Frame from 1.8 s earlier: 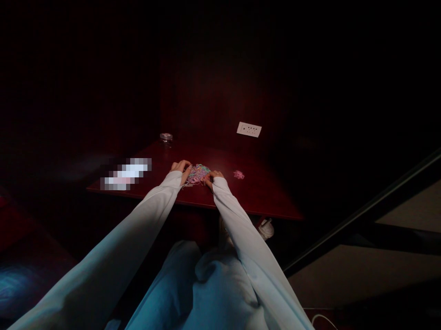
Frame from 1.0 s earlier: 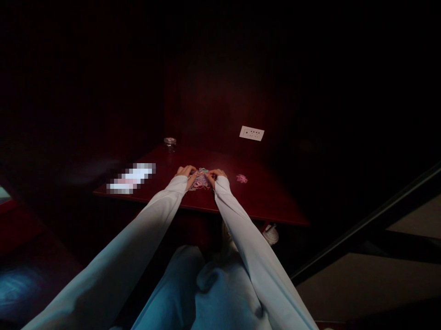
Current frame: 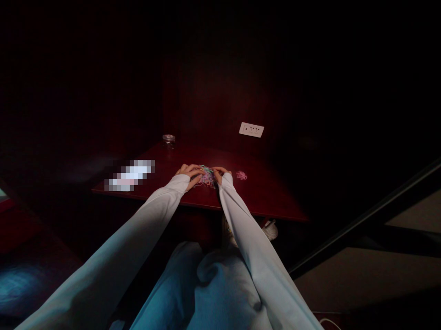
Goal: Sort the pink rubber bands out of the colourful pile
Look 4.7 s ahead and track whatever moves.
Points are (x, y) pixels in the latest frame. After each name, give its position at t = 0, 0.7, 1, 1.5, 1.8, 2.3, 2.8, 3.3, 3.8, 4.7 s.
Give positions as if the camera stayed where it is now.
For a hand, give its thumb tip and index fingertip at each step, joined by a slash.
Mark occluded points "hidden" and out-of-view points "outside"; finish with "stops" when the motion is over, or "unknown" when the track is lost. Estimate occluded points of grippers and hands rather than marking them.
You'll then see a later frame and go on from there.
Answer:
right hand: (214, 170)/(211, 169) (212, 175)/(208, 174) (209, 178)/(208, 176) (205, 180)/(205, 178) (206, 180)/(206, 179) (209, 178)/(207, 177) (205, 177)/(205, 177) (204, 178)/(203, 177) (209, 176)/(205, 172) (204, 177)/(204, 178)

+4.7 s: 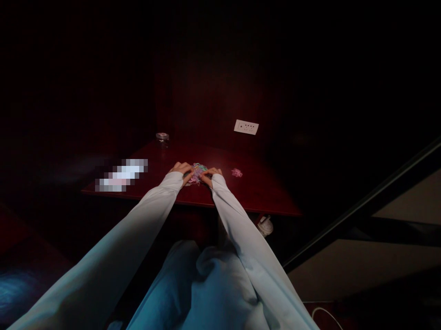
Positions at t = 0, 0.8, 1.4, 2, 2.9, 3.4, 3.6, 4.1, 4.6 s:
pink rubber band: hidden hidden hidden (202, 174) (234, 169) (236, 172) hidden hidden hidden
right hand: (199, 175)/(200, 176) (198, 176)/(198, 177) (201, 172)/(200, 175) (200, 173)/(200, 175) (239, 166)/(236, 169) (238, 169)/(237, 169) (213, 171)/(212, 169) (208, 174)/(209, 171) (207, 175)/(208, 174)

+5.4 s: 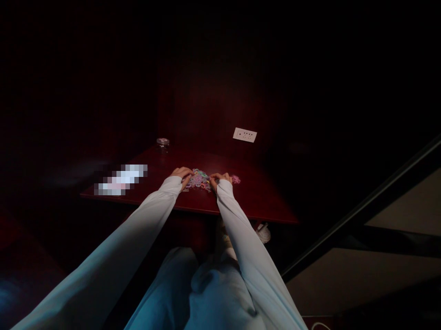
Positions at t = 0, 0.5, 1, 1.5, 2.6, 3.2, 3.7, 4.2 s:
right hand: (210, 177)/(208, 177) (197, 180)/(200, 180) (200, 178)/(200, 179) (201, 175)/(201, 178) (198, 176)/(198, 179) stops

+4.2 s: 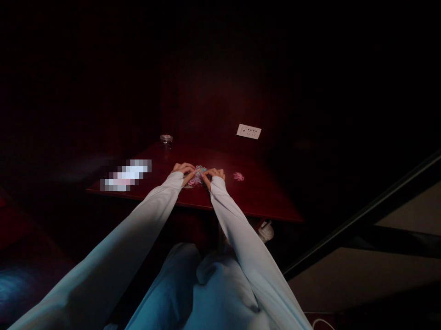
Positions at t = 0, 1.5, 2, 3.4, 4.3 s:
right hand: (202, 174)/(201, 176) (203, 174)/(198, 182) (204, 174)/(200, 181) (212, 169)/(205, 175) (210, 172)/(206, 177)

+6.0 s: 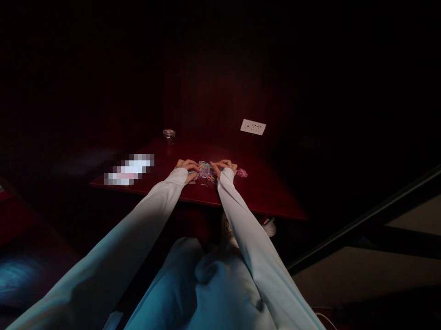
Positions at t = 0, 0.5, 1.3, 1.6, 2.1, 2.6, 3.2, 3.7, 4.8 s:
pink rubber band: hidden hidden hidden hidden (215, 165) (245, 171) hidden hidden hidden
left hand: (196, 172)/(200, 173) (199, 176)/(205, 163) (202, 180)/(209, 172) (202, 181)/(209, 171) (202, 180)/(208, 171) (197, 174)/(202, 163) (190, 171)/(195, 161) (194, 171)/(198, 170) (199, 176)/(199, 175)
right hand: (211, 161)/(211, 165) (213, 159)/(211, 166) (213, 160)/(212, 167) (212, 160)/(211, 166) (215, 161)/(214, 166) (250, 166)/(247, 171) (261, 165)/(248, 172) (206, 169)/(202, 175) (207, 169)/(203, 175)

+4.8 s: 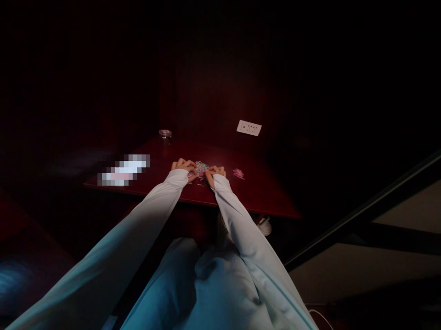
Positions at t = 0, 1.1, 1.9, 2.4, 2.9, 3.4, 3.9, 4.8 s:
pink rubber band: hidden hidden (205, 171) (210, 169) (239, 172) hidden hidden hidden
left hand: (196, 176)/(196, 176) (195, 171)/(197, 172) (196, 172)/(197, 173) (196, 171)/(196, 172) (182, 161)/(183, 161) (188, 157)/(185, 160) (187, 150)/(193, 156) (184, 151)/(192, 162)
right hand: (204, 169)/(200, 175) (205, 174)/(206, 173) (204, 170)/(203, 172) (210, 167)/(208, 170) (243, 171)/(242, 173) (214, 167)/(218, 165) (214, 163)/(209, 160) (204, 166)/(198, 170)

